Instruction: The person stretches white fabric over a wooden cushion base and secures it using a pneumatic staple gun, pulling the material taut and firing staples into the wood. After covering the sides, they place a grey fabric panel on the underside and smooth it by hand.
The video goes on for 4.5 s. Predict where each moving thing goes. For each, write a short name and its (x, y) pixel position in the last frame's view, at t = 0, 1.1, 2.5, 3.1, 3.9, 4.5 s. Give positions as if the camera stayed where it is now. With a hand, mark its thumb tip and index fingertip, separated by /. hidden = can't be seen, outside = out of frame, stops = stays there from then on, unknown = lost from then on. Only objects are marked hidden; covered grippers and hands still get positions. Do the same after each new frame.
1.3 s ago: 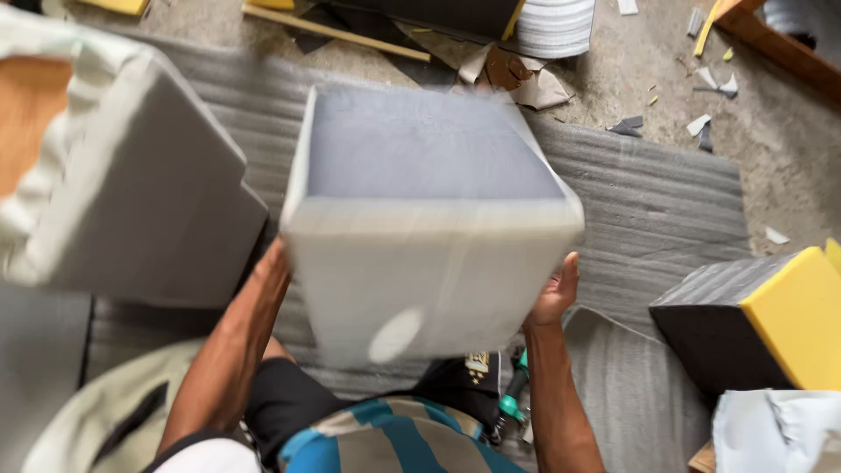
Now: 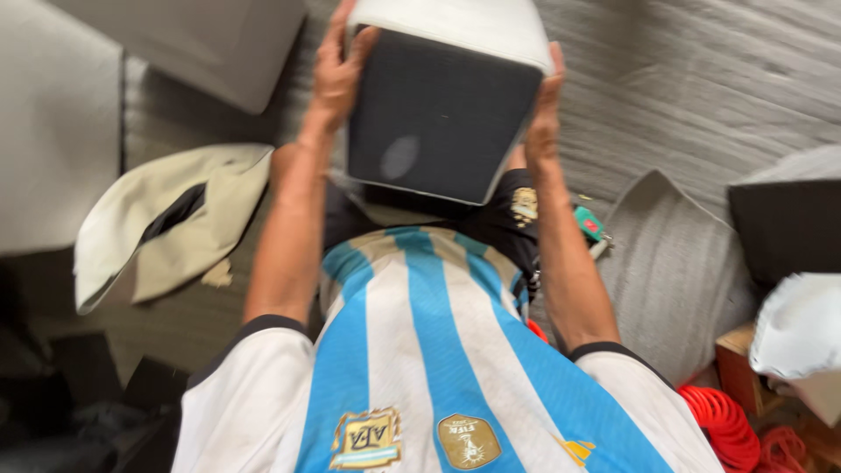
white upholstered cube with grey fabric top: (444, 99) (404, 132) (420, 130) (395, 126) (401, 116) (410, 119)
left hand: (373, 42)/(358, 3) (510, 93)/(500, 63) (418, 205)/(405, 154) (350, 159)/(309, 128) (309, 174)/(290, 146) (312, 149)/(306, 144)
right hand: (556, 84)/(554, 45) (505, 159)/(499, 136) (513, 92)/(538, 42) (362, 234)/(337, 224) unknown

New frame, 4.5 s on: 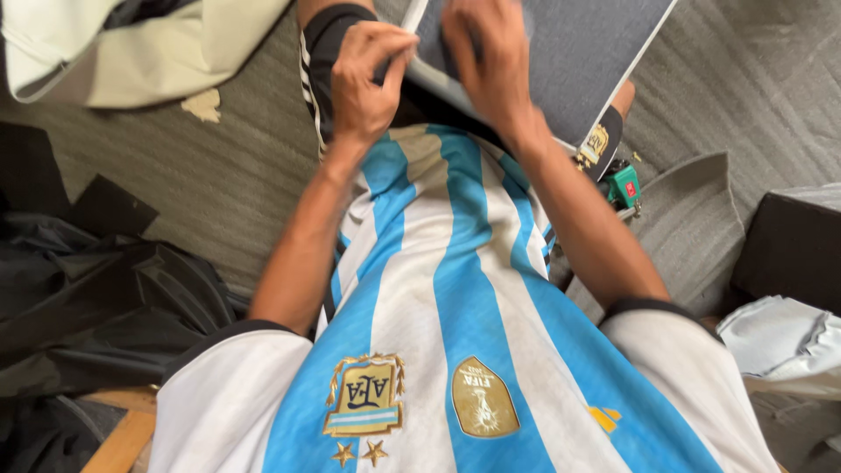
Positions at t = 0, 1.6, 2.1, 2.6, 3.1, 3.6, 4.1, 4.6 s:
white upholstered cube with grey fabric top: (552, 59) (535, 89) (511, 46) (546, 37) (527, 64) (511, 53) (567, 47) (559, 61)
left hand: (410, 45)/(400, 33) (543, 99)/(546, 47) (568, 187)/(573, 167) (563, 84)/outside (688, 84)/(702, 59) (634, 244)/(674, 227) (504, 26)/outside (632, 158)/(654, 78)
right hand: (446, 32)/(449, 27) (599, 140)/(631, 115) (705, 173)/(721, 152) outside (638, 87)/(622, 64) (652, 73)/(634, 47) (642, 99)/(666, 69) (702, 31)/outside

